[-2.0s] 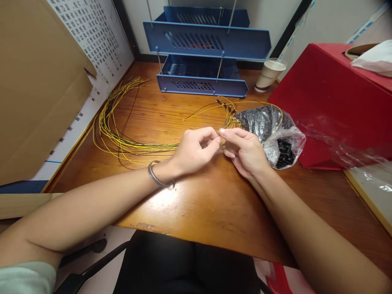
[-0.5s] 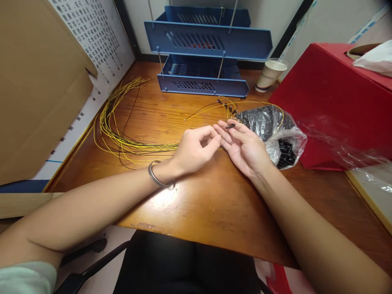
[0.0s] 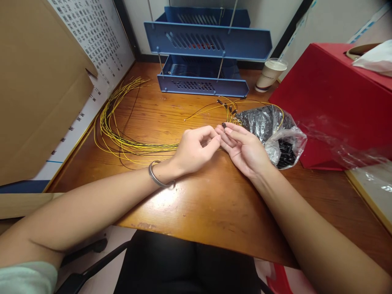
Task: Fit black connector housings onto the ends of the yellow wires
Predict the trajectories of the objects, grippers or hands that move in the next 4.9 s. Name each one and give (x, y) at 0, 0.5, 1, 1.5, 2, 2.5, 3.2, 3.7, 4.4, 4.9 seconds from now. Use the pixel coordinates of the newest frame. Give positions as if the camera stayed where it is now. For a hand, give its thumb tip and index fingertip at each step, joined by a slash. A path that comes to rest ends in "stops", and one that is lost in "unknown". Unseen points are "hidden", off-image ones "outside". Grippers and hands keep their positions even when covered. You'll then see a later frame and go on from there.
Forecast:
black connector housing: (224, 126) (220, 128) (219, 129) (218, 130) (218, 130) (219, 129) (218, 130) (303, 142) hidden hidden
left hand: (221, 139)/(217, 148) (216, 137)/(213, 144) (215, 136)/(210, 145) (216, 136)/(209, 145) (216, 135)/(210, 144) (215, 133)/(212, 143) (214, 134)/(212, 143) (217, 135)/(213, 145) (217, 134)/(214, 144) (222, 137)/(217, 148)
right hand: (225, 130)/(227, 124) (223, 129)/(223, 128) (221, 130)/(221, 129) (221, 131)/(220, 130) (222, 130)/(220, 130) (220, 133)/(221, 128) (216, 135)/(219, 133) (308, 141)/(307, 139) (263, 149)/(257, 151) (276, 143)/(272, 141)

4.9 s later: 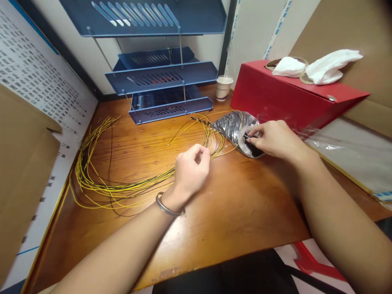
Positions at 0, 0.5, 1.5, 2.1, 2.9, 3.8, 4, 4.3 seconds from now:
black connector housing: (247, 137) (240, 139) (218, 144) (217, 146) (213, 155) (219, 166) (220, 168) (221, 173)
yellow wire: (208, 149) (211, 150) (212, 151) (210, 149) (211, 152) (217, 155) stops
left hand: (208, 151)/(208, 161) (211, 152)/(209, 162) (213, 153)/(211, 164) (209, 149)/(210, 157) (211, 151)/(212, 159) (217, 157)/(218, 168) (217, 159)/(216, 170) (220, 162)/(217, 173)
right hand: (251, 140)/(247, 138) (264, 131)/(269, 140) (219, 147)/(214, 149) (217, 151)/(217, 152) (211, 162)/(211, 164) (217, 154)/(221, 159) (218, 153)/(222, 160) (220, 153)/(225, 163)

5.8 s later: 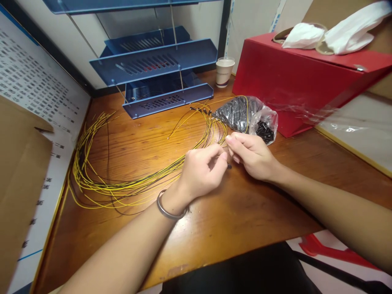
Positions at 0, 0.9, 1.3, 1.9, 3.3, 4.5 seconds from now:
black connector housing: (229, 167) (228, 163) (219, 150) (218, 152) (220, 137) (220, 141)
yellow wire: (225, 147) (225, 147) (216, 145) (214, 146) (217, 144) (218, 146)
left hand: (226, 155)/(223, 167) (225, 153)/(223, 164) (214, 142)/(212, 155) (211, 140)/(211, 150) (216, 147)/(213, 157) (216, 148)/(214, 158)
right hand: (226, 137)/(235, 158) (226, 137)/(239, 155) (218, 147)/(220, 153) (219, 154)/(214, 149) (222, 137)/(223, 138) (221, 140)/(222, 139)

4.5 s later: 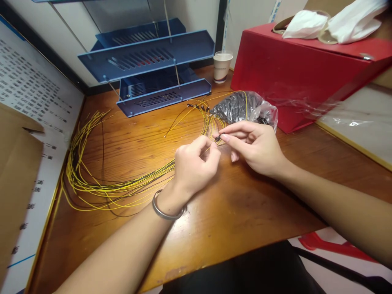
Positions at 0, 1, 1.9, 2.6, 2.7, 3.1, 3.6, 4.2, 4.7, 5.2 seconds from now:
right hand: (219, 138)/(220, 136) (216, 142)/(218, 141) (216, 144)/(215, 143) (218, 146)/(215, 146) (217, 147)/(215, 146) (218, 147)/(215, 147) (219, 146)/(216, 146) (218, 142)/(217, 144) (219, 138)/(221, 139) (218, 137)/(221, 138)

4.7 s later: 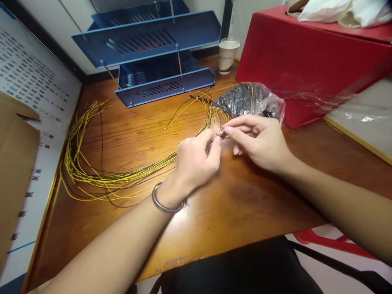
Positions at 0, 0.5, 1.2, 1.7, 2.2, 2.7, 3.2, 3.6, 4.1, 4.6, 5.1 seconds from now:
yellow wire: (219, 136) (220, 138) (220, 138) (220, 138) (219, 138) (218, 139) (218, 139) (217, 141) (217, 142) (218, 147) (218, 146)
right hand: (222, 130)/(225, 131) (221, 129)/(225, 130) (220, 132)/(223, 132) (221, 132)/(223, 132) (219, 135)/(222, 132) (221, 134)/(220, 134) (221, 135)/(219, 135) (221, 137)/(219, 138) (221, 136)/(219, 137) (221, 140)/(220, 140) (221, 139)/(221, 141)

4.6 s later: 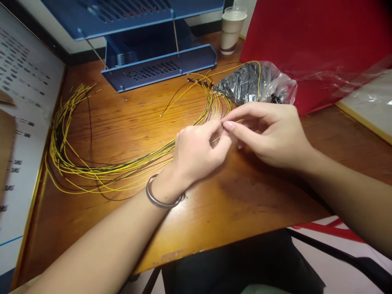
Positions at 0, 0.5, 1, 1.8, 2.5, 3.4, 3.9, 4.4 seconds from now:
black connector housing: (222, 124) (223, 124) (223, 123) (224, 126) (225, 129) stops
left hand: (224, 133)/(217, 145) (226, 132)/(218, 146) (226, 132)/(219, 146) (226, 134)/(220, 146) (226, 136)/(224, 145) stops
right hand: (224, 126)/(221, 127) (224, 125)/(223, 127) (224, 125)/(223, 127) (225, 127)/(223, 128) (227, 130)/(226, 130) (227, 131)/(228, 133) stops

